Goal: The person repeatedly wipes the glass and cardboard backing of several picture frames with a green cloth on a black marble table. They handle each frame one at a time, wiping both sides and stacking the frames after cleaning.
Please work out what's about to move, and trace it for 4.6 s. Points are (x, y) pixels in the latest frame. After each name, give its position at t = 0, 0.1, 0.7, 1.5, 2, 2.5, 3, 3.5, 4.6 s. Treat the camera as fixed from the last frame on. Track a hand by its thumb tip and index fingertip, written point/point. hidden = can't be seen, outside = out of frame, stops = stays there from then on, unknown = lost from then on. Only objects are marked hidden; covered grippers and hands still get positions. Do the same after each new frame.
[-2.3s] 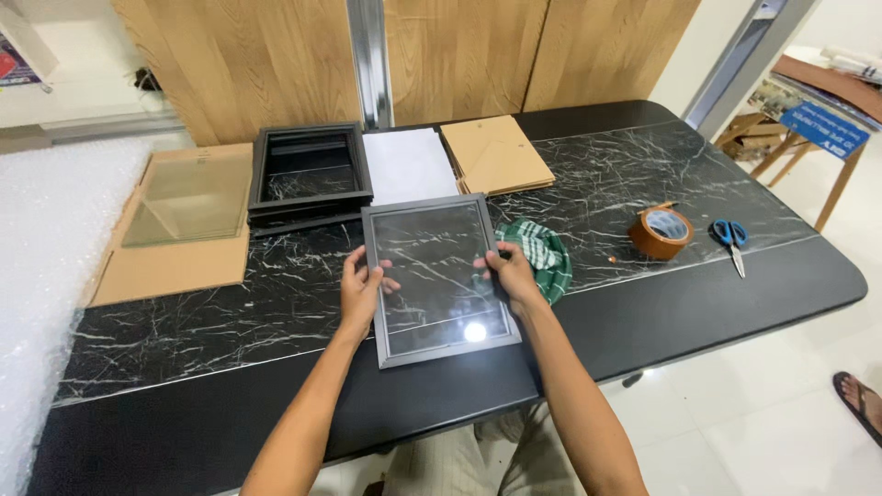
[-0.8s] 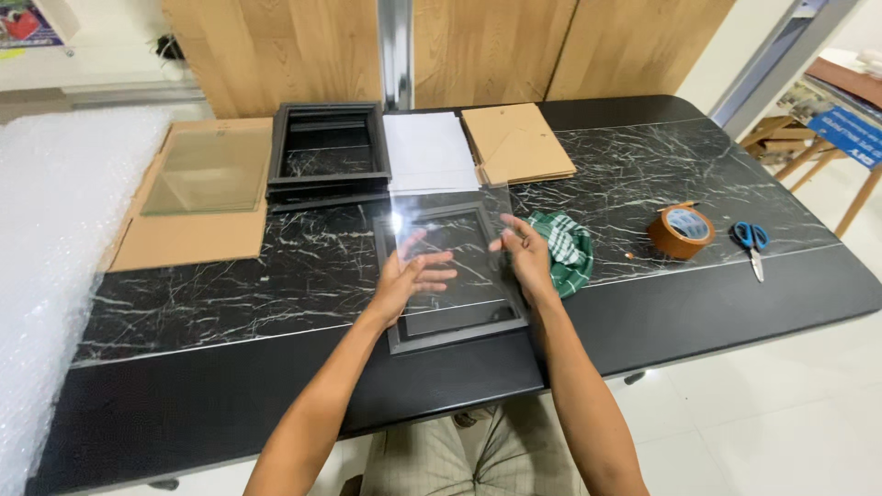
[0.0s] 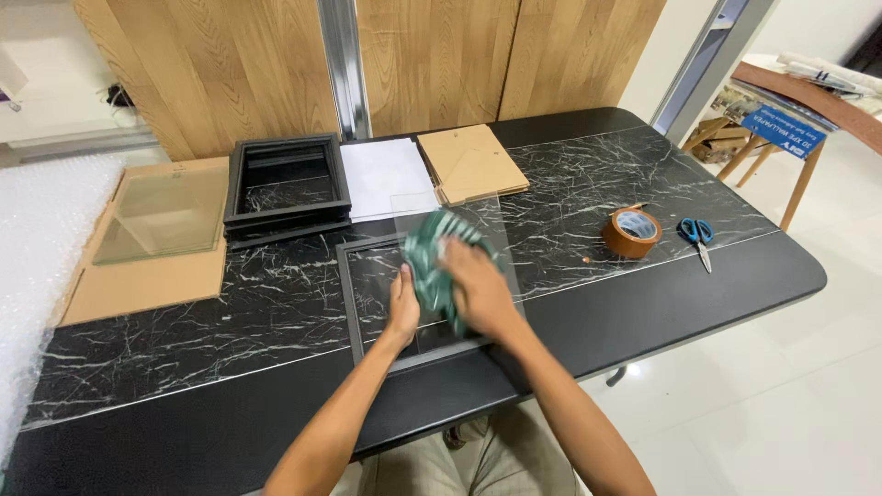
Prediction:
clear glass pane: (455, 259) (449, 257) (413, 259) (446, 251) (420, 258) (425, 241) (418, 230) (378, 207) (250, 291)
green checked cloth: (444, 262) (473, 222) (488, 274) (526, 258) (497, 263) (476, 252) (501, 236) (433, 272) (533, 267)
left hand: (400, 262)/(425, 266) (400, 264)/(425, 254) (369, 266)/(387, 246) (311, 248)/(377, 223) (383, 260)/(386, 240) (396, 274)/(395, 244) (391, 265)/(392, 242) (385, 262)/(373, 243) (199, 323)/(215, 299)
right hand: (454, 280)/(435, 259) (475, 240)/(461, 211) (501, 263)/(491, 261) (520, 243)/(528, 245) (499, 240)/(491, 247) (470, 244)/(481, 237) (488, 236)/(495, 231) (424, 253)/(435, 253) (330, 300)/(319, 298)

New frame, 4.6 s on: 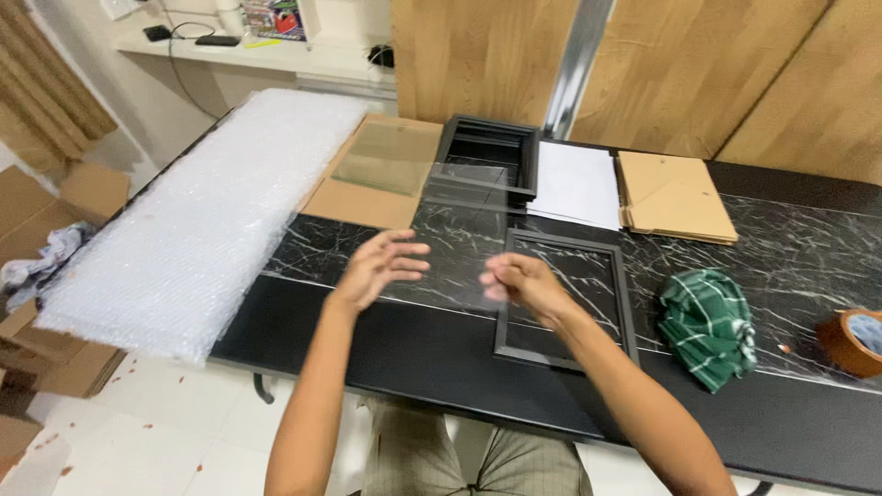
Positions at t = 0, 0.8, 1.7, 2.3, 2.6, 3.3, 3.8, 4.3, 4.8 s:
dark grey picture frame: (565, 303) (565, 303) (565, 303) (565, 303) (565, 303) (566, 304) (575, 258) (618, 306) (600, 281)
clear glass pane: (444, 237) (372, 191) (375, 188) (380, 172) (387, 159) stops
green checked cloth: (707, 325) (707, 325) (707, 325) (707, 325) (707, 325) (707, 325) (710, 308) (558, 237) (696, 264)
left hand: (397, 247)/(412, 234) (349, 224)/(357, 215) (363, 218)/(366, 215) (374, 195)/(377, 188) (381, 191)/(382, 184) (513, 290)/(497, 274) (509, 262)/(504, 238) (540, 294)/(542, 277) (524, 275)/(524, 252)
right hand: (497, 271)/(487, 266) (402, 217)/(396, 215) (419, 237)/(418, 233) (397, 220)/(392, 208) (467, 268)/(461, 249) (616, 312)/(628, 306) (685, 301)/(726, 291) (577, 251)/(569, 223) (695, 243)/(709, 238)

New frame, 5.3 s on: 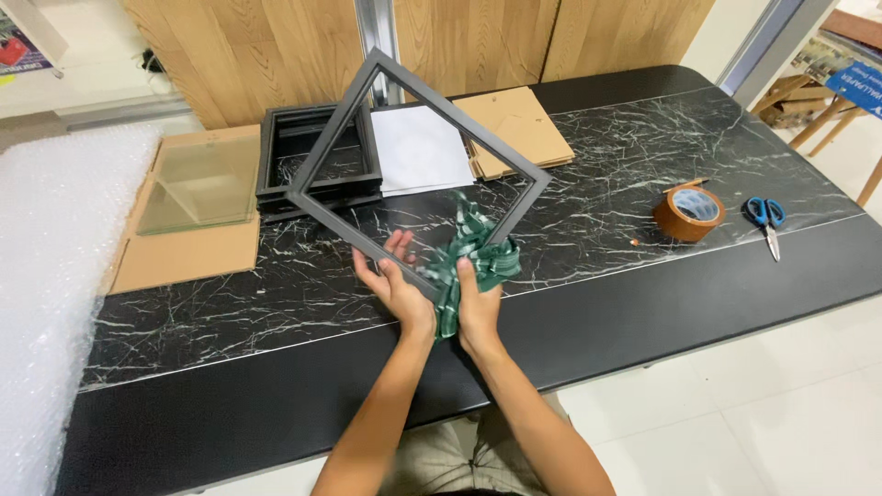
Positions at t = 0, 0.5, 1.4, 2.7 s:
dark grey picture frame: (418, 176) (353, 136) (307, 125) (293, 134)
green checked cloth: (471, 262) (519, 222) (393, 179) (384, 273)
left hand: (380, 261)/(349, 253) (299, 223)/(280, 197) (273, 154)/(260, 142) (294, 257)/(292, 245)
right hand: (467, 261)/(478, 254) (538, 174)/(515, 184) (362, 138)/(384, 146) (367, 298)/(344, 279)

